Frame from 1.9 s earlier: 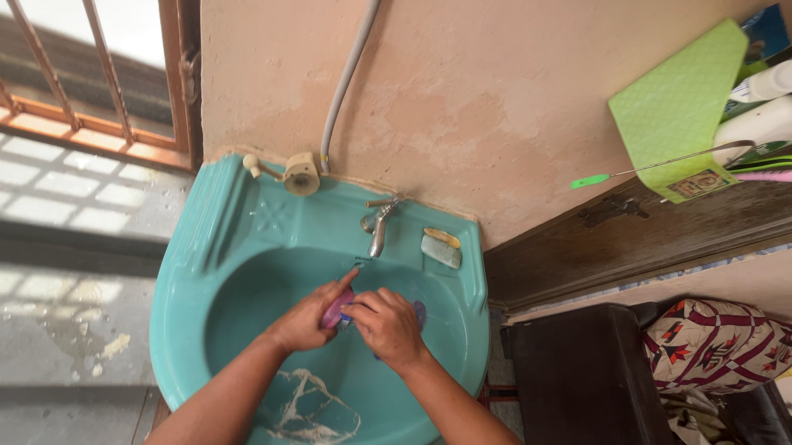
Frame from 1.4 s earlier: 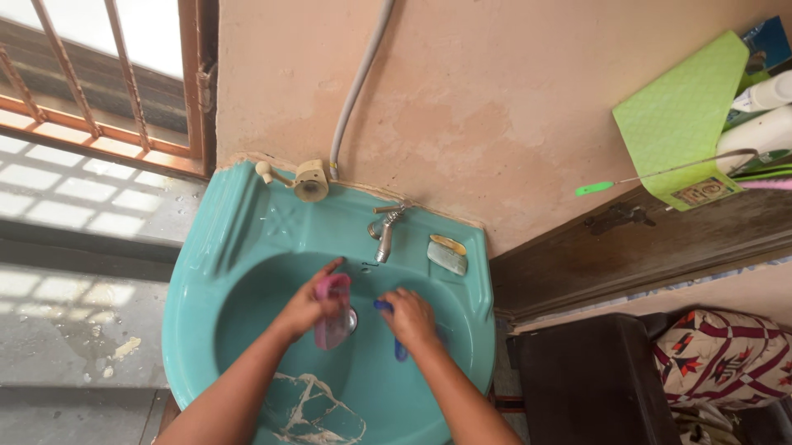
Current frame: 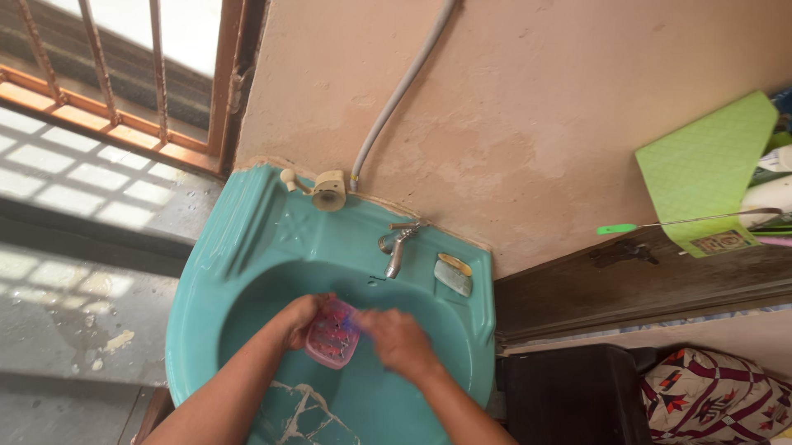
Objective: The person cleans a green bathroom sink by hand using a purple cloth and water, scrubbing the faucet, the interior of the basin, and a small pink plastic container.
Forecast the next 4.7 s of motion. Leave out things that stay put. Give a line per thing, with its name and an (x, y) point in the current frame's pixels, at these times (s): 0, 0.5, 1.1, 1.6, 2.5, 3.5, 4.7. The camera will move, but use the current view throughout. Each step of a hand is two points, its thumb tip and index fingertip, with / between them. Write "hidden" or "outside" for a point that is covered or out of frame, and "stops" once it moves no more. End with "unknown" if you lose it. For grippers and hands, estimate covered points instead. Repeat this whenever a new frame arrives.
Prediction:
pink plastic soap dish: (333, 334) (340, 304) (340, 291) (340, 298) (346, 322) (351, 316) (353, 315)
purple mesh cloth: (355, 323) (353, 376) (336, 385) (380, 352) (376, 372) stops
metal faucet handle: (407, 225) (407, 225) (407, 225) (407, 225) (417, 234) (418, 240) (418, 240)
left hand: (326, 301)/(332, 294) (357, 310)/(345, 275) (326, 291)/(354, 285) (325, 284)/(350, 282) (334, 283)/(349, 280) (340, 286)/(348, 279) (338, 295)/(341, 311)
right hand: (379, 337)/(356, 320) (333, 325)/(329, 315) (322, 344)/(318, 333) (337, 344)/(331, 333) (414, 260)/(405, 257) (369, 298)/(360, 295) (361, 312)/(367, 314)

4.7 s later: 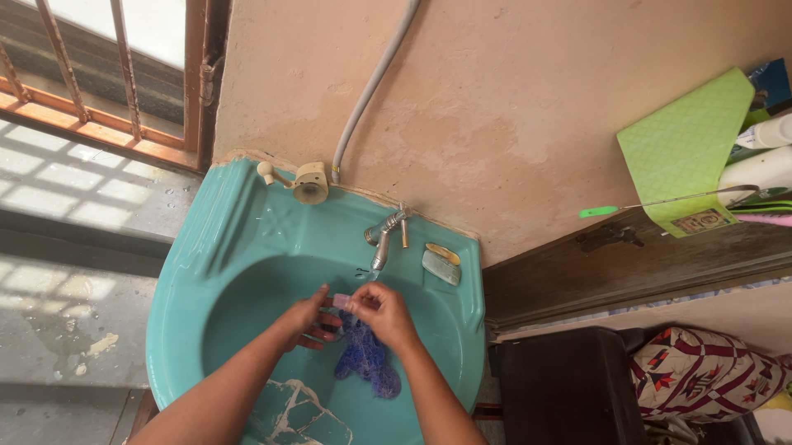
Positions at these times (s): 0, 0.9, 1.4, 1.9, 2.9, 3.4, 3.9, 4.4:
pink plastic soap dish: (343, 308) (334, 304) (341, 322) (349, 325) (349, 313) (348, 315) (352, 316) (355, 318)
pale grey-green soap bar: (441, 267) (441, 267) (441, 267) (439, 261) (435, 252) (436, 247) (342, 310) (347, 320)
metal faucet handle: (403, 227) (403, 227) (403, 227) (388, 217) stops
left hand: (327, 288)/(331, 304) (324, 305)/(328, 294) (331, 313)/(322, 303) (337, 322)/(346, 309) (331, 283)/(340, 291) (331, 284)/(339, 291) (335, 291)/(349, 289) (334, 280)/(348, 290)
right hand: (350, 305)/(356, 306) (357, 284)/(355, 275) (380, 302)/(361, 288) (412, 254)/(391, 230) (441, 262)/(432, 243) (445, 252)/(434, 240) (333, 323)/(340, 299) (446, 267)/(447, 251)

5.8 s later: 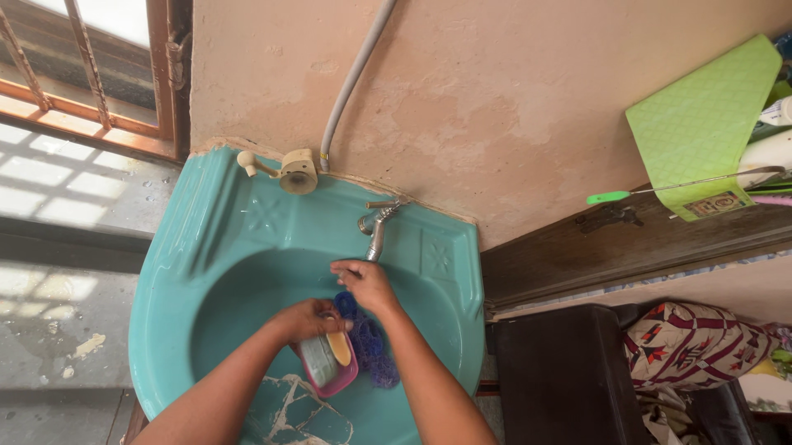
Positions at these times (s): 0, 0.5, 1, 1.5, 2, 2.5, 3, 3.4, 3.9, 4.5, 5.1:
pink plastic soap dish: (328, 361) (342, 338) (330, 332) (321, 330) (340, 307) (337, 311) (315, 287) (263, 318) (266, 333) (287, 325) (281, 318)
pale grey-green soap bar: (318, 360) (331, 340) (317, 335) (311, 329) (335, 314) (331, 316) (308, 298) (258, 327) (255, 339) (278, 333) (271, 326)
thin orange oval soap: (339, 347) (349, 321) (335, 311) (326, 308) (338, 291) (337, 292) (305, 271) (255, 300) (262, 314) (277, 309) (271, 303)
left hand: (350, 328)/(337, 324) (331, 271)/(348, 302) (321, 264)/(340, 300) (322, 283)/(319, 298) (320, 277)/(333, 280) (319, 278)/(333, 282) (311, 274)/(300, 258) (245, 289)/(248, 290) (246, 292)/(259, 301) (255, 296)/(271, 298) (244, 288)/(264, 289)
right hand: (342, 273)/(334, 266) (403, 244)/(388, 215) (378, 284)/(363, 288) (396, 265)/(393, 271) (413, 243)/(445, 230) (415, 255)/(439, 241) (363, 298)/(389, 258) (312, 278)/(313, 271) (319, 289)/(308, 283) (396, 267)/(441, 247) (360, 274)/(376, 244)

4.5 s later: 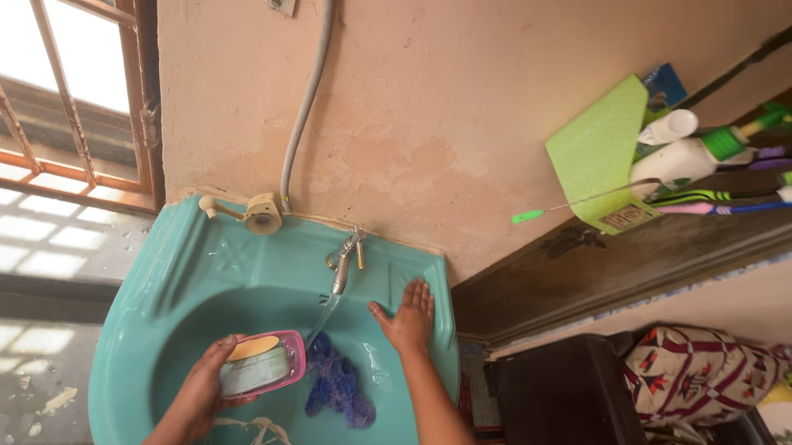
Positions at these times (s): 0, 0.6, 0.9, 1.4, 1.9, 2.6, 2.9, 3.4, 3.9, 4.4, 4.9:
pink plastic soap dish: (264, 363) (253, 353) (265, 359) (301, 391) (304, 358) (302, 374) (293, 368) (291, 385) (284, 398) (287, 394) (285, 387)
pale grey-green soap bar: (255, 372) (244, 362) (257, 367) (293, 395) (296, 365) (295, 382) (285, 376) (283, 393) (276, 408) (280, 403) (276, 395)
thin orange oval soap: (252, 347) (241, 338) (254, 342) (297, 368) (294, 340) (295, 356) (284, 348) (281, 365) (273, 379) (276, 375) (275, 368)
left hand: (232, 336)/(249, 337) (219, 328)/(242, 329) (234, 333)/(255, 336) (285, 347)/(297, 360) (279, 333)/(293, 341) (279, 345)/(294, 352) (268, 341)/(289, 347) (267, 360)/(288, 364) (256, 379)/(275, 380) (255, 377)/(275, 378) (255, 359)/(277, 363)
right hand: (375, 300)/(419, 278) (338, 310)/(352, 279) (303, 333)/(298, 321) (309, 311)/(297, 308) (408, 264)/(400, 260) (435, 281)/(450, 264) (425, 324)/(453, 309) (318, 332)/(319, 327) (312, 307)/(312, 312) (435, 255)/(435, 255) (420, 352)/(454, 328)

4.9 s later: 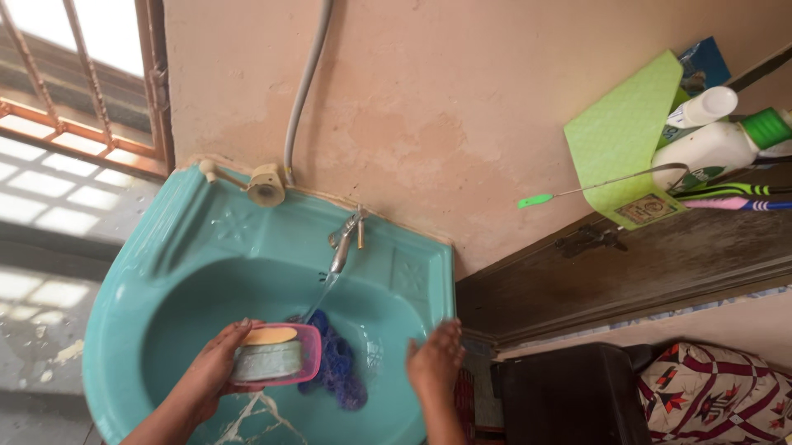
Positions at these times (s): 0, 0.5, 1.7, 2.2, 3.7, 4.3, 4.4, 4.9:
pink plastic soap dish: (276, 355) (326, 335) (416, 277) stops
purple mesh cloth: (335, 365) (335, 365) (317, 352) (277, 357) stops
pale grey-green soap bar: (266, 361) (316, 341) (418, 283) stops
thin orange oval soap: (267, 335) (319, 315) (415, 264) stops
left hand: (246, 319)/(268, 327) (296, 303)/(312, 300) (287, 287)/(290, 285) (217, 355)/(224, 347) (193, 356)/(201, 350) (199, 353)/(204, 349) stops
right hand: (414, 336)/(451, 316) (317, 284)/(333, 253) (325, 367)/(308, 344) (288, 332)/(285, 311) (320, 290)/(318, 290) (278, 235)/(312, 214) (267, 237)/(304, 218) (324, 292)/(284, 284)

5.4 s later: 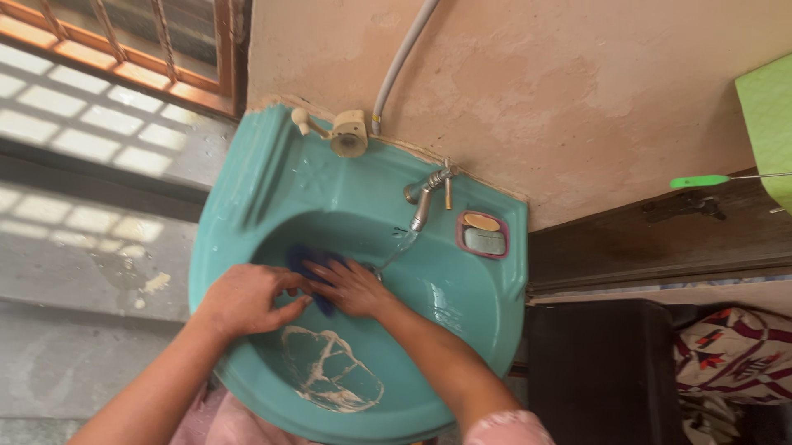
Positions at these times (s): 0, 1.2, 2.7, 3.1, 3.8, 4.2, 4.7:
purple mesh cloth: (316, 274) (430, 367) (324, 232) (453, 366) (254, 356) (419, 318) (342, 280)
metal faucet handle: (448, 188) (436, 168) (436, 179) stops
left hand: (303, 302)/(306, 292) (435, 207)/(438, 173) (318, 288)/(316, 265) (312, 298)/(311, 276) (283, 281)/(302, 262) (294, 295)/(304, 271) (312, 306)/(307, 296)
right hand: (331, 296)/(306, 280) (434, 381)/(427, 363) (362, 241)/(328, 238) (454, 370)/(450, 357) (260, 329)/(261, 297) (403, 341)/(412, 301) (344, 309)/(333, 276)

